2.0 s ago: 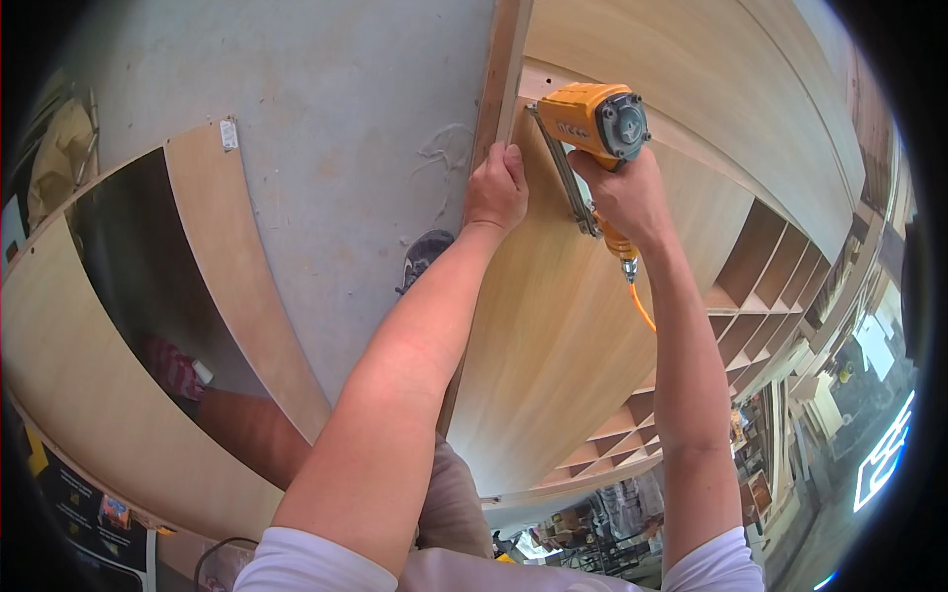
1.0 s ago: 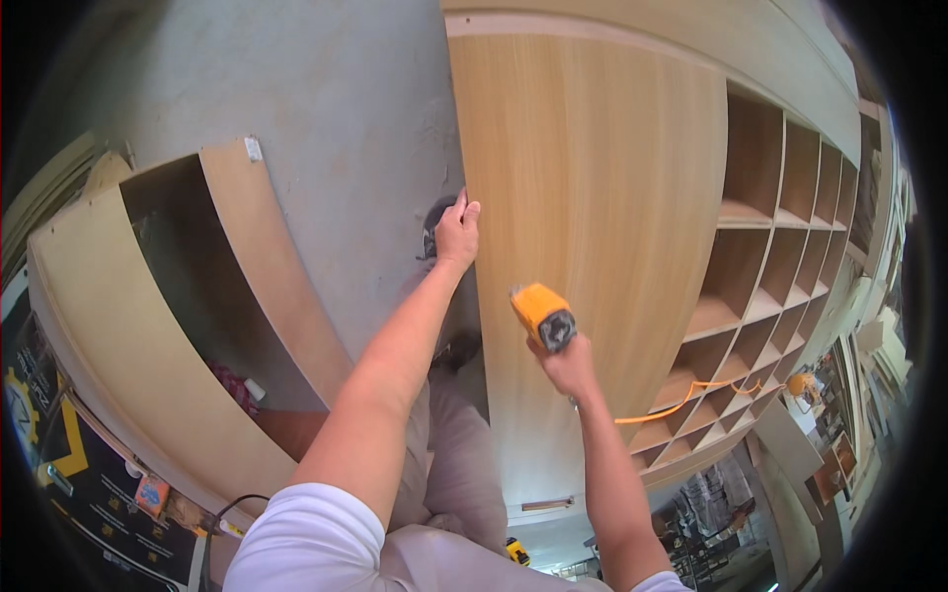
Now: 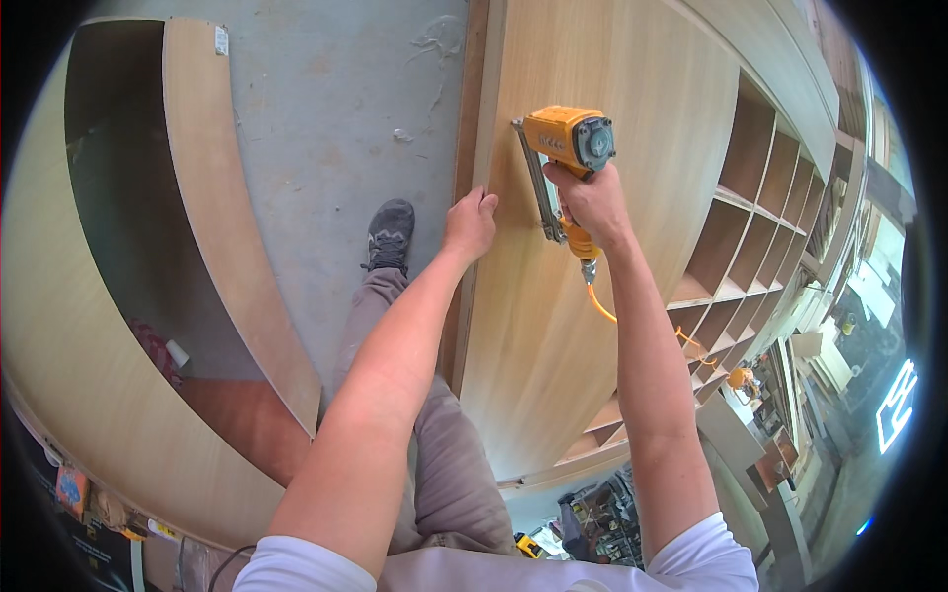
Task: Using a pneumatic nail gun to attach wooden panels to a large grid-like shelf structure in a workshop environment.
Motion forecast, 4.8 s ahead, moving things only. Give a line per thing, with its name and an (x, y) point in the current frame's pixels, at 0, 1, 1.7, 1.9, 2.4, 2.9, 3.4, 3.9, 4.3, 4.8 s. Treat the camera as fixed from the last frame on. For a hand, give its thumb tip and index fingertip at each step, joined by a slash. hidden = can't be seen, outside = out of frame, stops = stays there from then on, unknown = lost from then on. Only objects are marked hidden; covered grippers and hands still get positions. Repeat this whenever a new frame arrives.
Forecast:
orange pneumatic nail gun: (563, 154) (548, 269) (539, 307) (520, 290) (521, 312) (500, 350) (492, 374) (489, 358) (518, 286) (518, 275)
left hand: (493, 197)/(485, 192) (481, 269)/(471, 256) (490, 259)/(483, 256) (469, 258)/(467, 259) (462, 278)/(459, 273) (448, 281)/(448, 278) (454, 286)/(451, 277) (451, 286)/(449, 273) (463, 294)/(459, 276) (468, 299)/(464, 279)
right hand: (550, 171)/(551, 171) (535, 283)/(538, 272) (524, 317)/(529, 306) (509, 311)/(515, 303) (509, 337)/(515, 326) (490, 371)/(498, 356) (482, 391)/(491, 375) (481, 377)/(490, 360) (507, 309)/(510, 303) (508, 298)/(515, 295)

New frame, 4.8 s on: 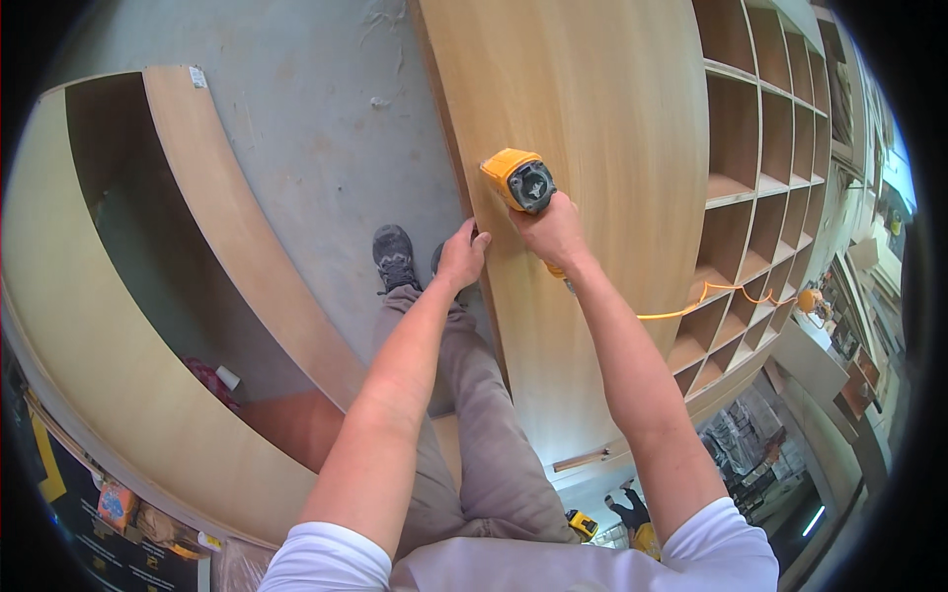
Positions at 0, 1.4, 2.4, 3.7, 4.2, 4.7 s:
orange pneumatic nail gun: (518, 182) (520, 333) (527, 380) (505, 401) (505, 431) (501, 416)
left hand: (486, 235)/(478, 218) (479, 230)/(468, 216) (498, 312)/(487, 310) (482, 306)/(471, 299) (491, 359)/(475, 360) (483, 346)/(470, 354)
right hand: (513, 207)/(523, 207) (517, 354)/(526, 333) (524, 396)/(531, 382) (503, 416)/(516, 403) (501, 440)/(512, 432) (495, 428)/(506, 420)

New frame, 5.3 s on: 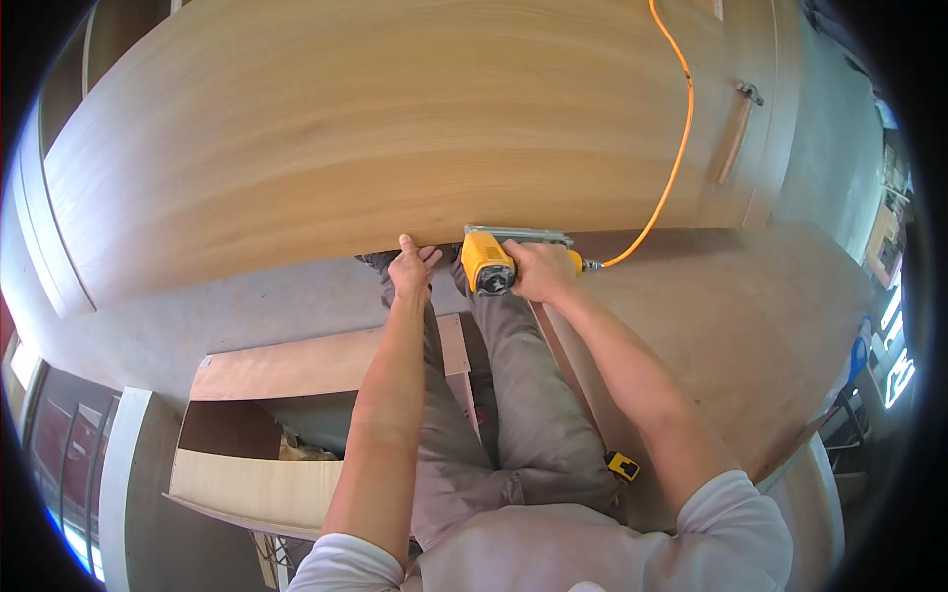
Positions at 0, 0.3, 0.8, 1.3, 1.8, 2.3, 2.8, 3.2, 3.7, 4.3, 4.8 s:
orange pneumatic nail gun: (495, 259) (491, 260) (564, 269) (592, 277) (546, 276) (510, 263) (625, 259) (641, 252) (687, 262) (688, 251) (720, 191)
left hand: (402, 235)/(424, 243) (400, 233)/(422, 242) (411, 210)/(406, 223) (501, 184)/(519, 148) (596, 114)/(622, 67) unknown
right hand: (509, 277)/(508, 256) (507, 277)/(507, 256) (535, 299)/(546, 271) (586, 268)/(582, 271) (536, 266)/(534, 270) (500, 253)/(501, 258) (625, 248)/(620, 252) (639, 245)/(632, 247) (685, 253)/(682, 255) (682, 245)/(681, 248) (714, 185)/(712, 189)

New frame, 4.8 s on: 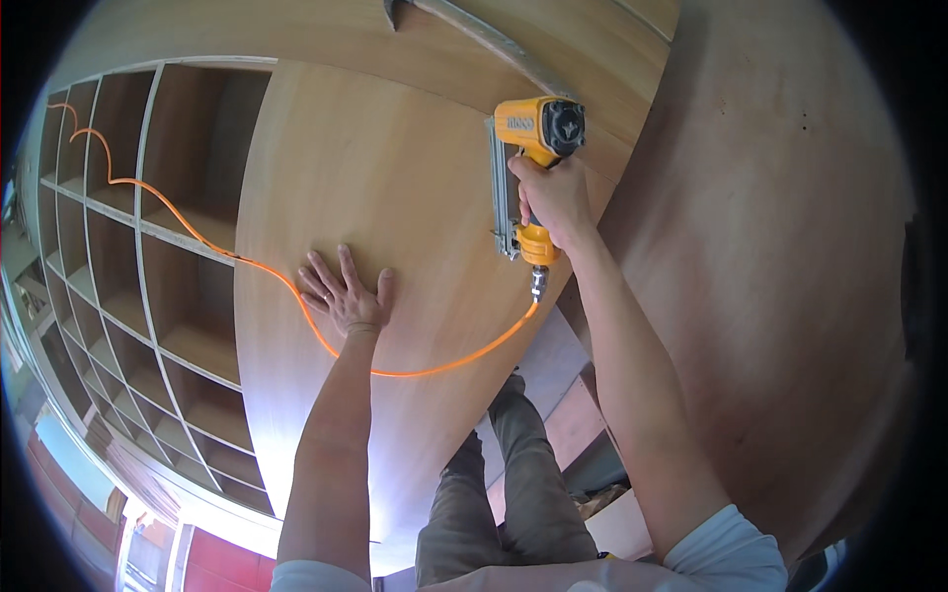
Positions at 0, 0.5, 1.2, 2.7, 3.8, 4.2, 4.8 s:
orange pneumatic nail gun: (530, 148) (511, 136) (421, 100) (349, 83) (544, 481) (524, 549) (543, 555)
right hand: (513, 166)/(519, 172) (510, 158)/(511, 168) (444, 122)/(453, 132) (396, 101)/(404, 110) (549, 454)/(548, 456) (525, 504)/(527, 499) (535, 484)/(529, 462)

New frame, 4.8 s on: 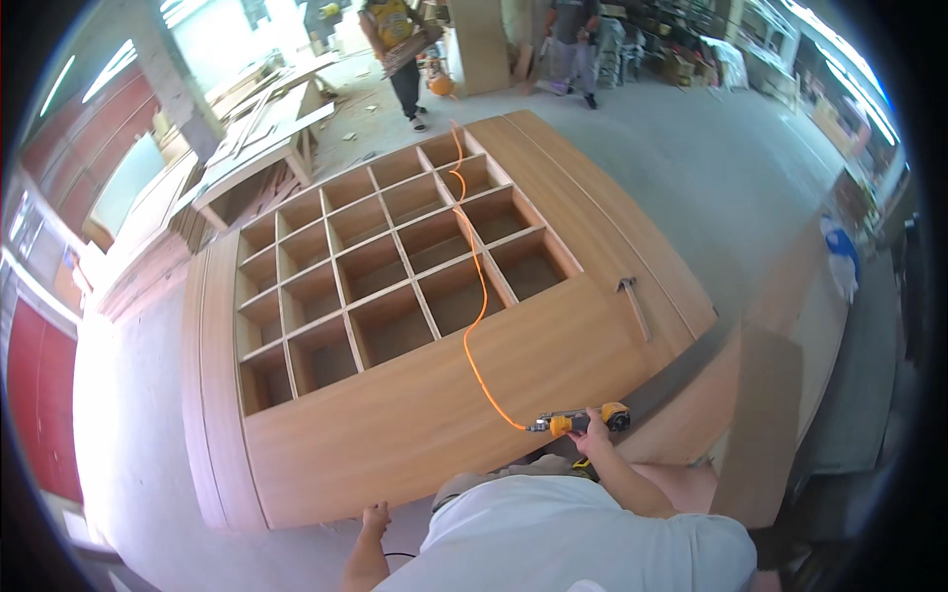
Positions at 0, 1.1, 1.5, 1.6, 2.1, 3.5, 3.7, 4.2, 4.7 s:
orange pneumatic nail gun: (587, 422) (511, 459) (433, 467) (416, 469) (335, 473) (291, 464) stops
long narrow wooden panel: (221, 370) (221, 370) (221, 370) (221, 370) (221, 370) (249, 467) (237, 452) (222, 424) (234, 435)
left hand: (386, 501)/(387, 505) (442, 561)/(446, 563) outside outside outside (240, 519)/(232, 509) stops
right hand: (589, 407)/(584, 411) (525, 454)/(502, 447) (447, 461)/(436, 456) (429, 463)/(422, 458) (348, 480)/(347, 472) (274, 534)/(282, 527) (271, 529)/(281, 525) (279, 532)/(281, 534) (293, 535)/(294, 538)

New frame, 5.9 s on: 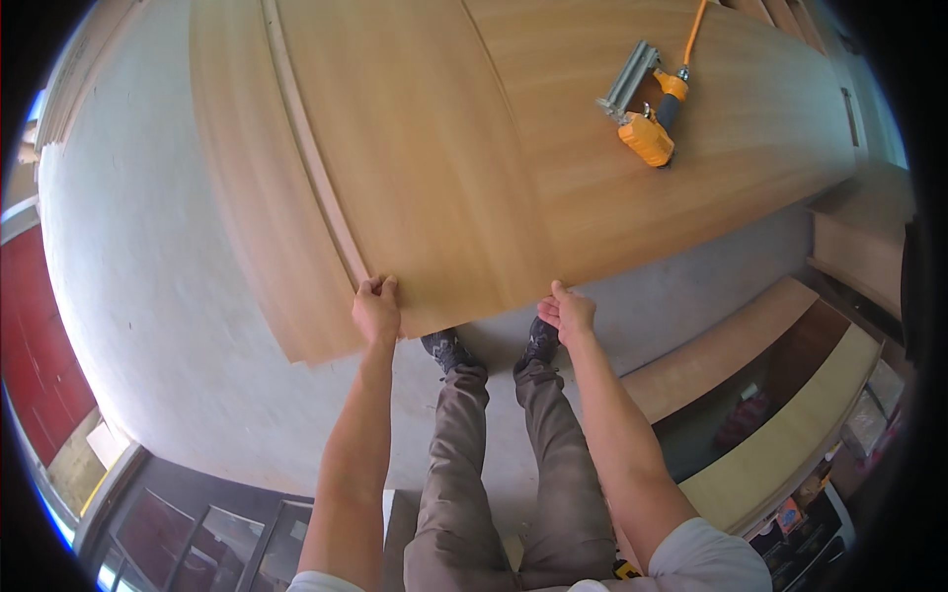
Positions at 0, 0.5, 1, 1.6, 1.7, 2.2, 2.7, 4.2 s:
long narrow wooden panel: (407, 111) (399, 155) (421, 144) (413, 194) (416, 191) (456, 176) (463, 175) (394, 36)
left hand: (392, 278)/(383, 282) (421, 320)/(417, 326) (433, 328)/(425, 325) (427, 340)/(409, 329) (424, 340)/(408, 328) (406, 339)/(393, 337) (403, 338)/(391, 336) (363, 208)/(346, 212)
right hand: (556, 282)/(553, 291) (573, 276)/(575, 284) (585, 268)/(591, 275) (567, 275)/(572, 287) (566, 277)/(569, 289) (554, 286)/(549, 295) (550, 290)/(545, 297) (549, 282)/(547, 295)

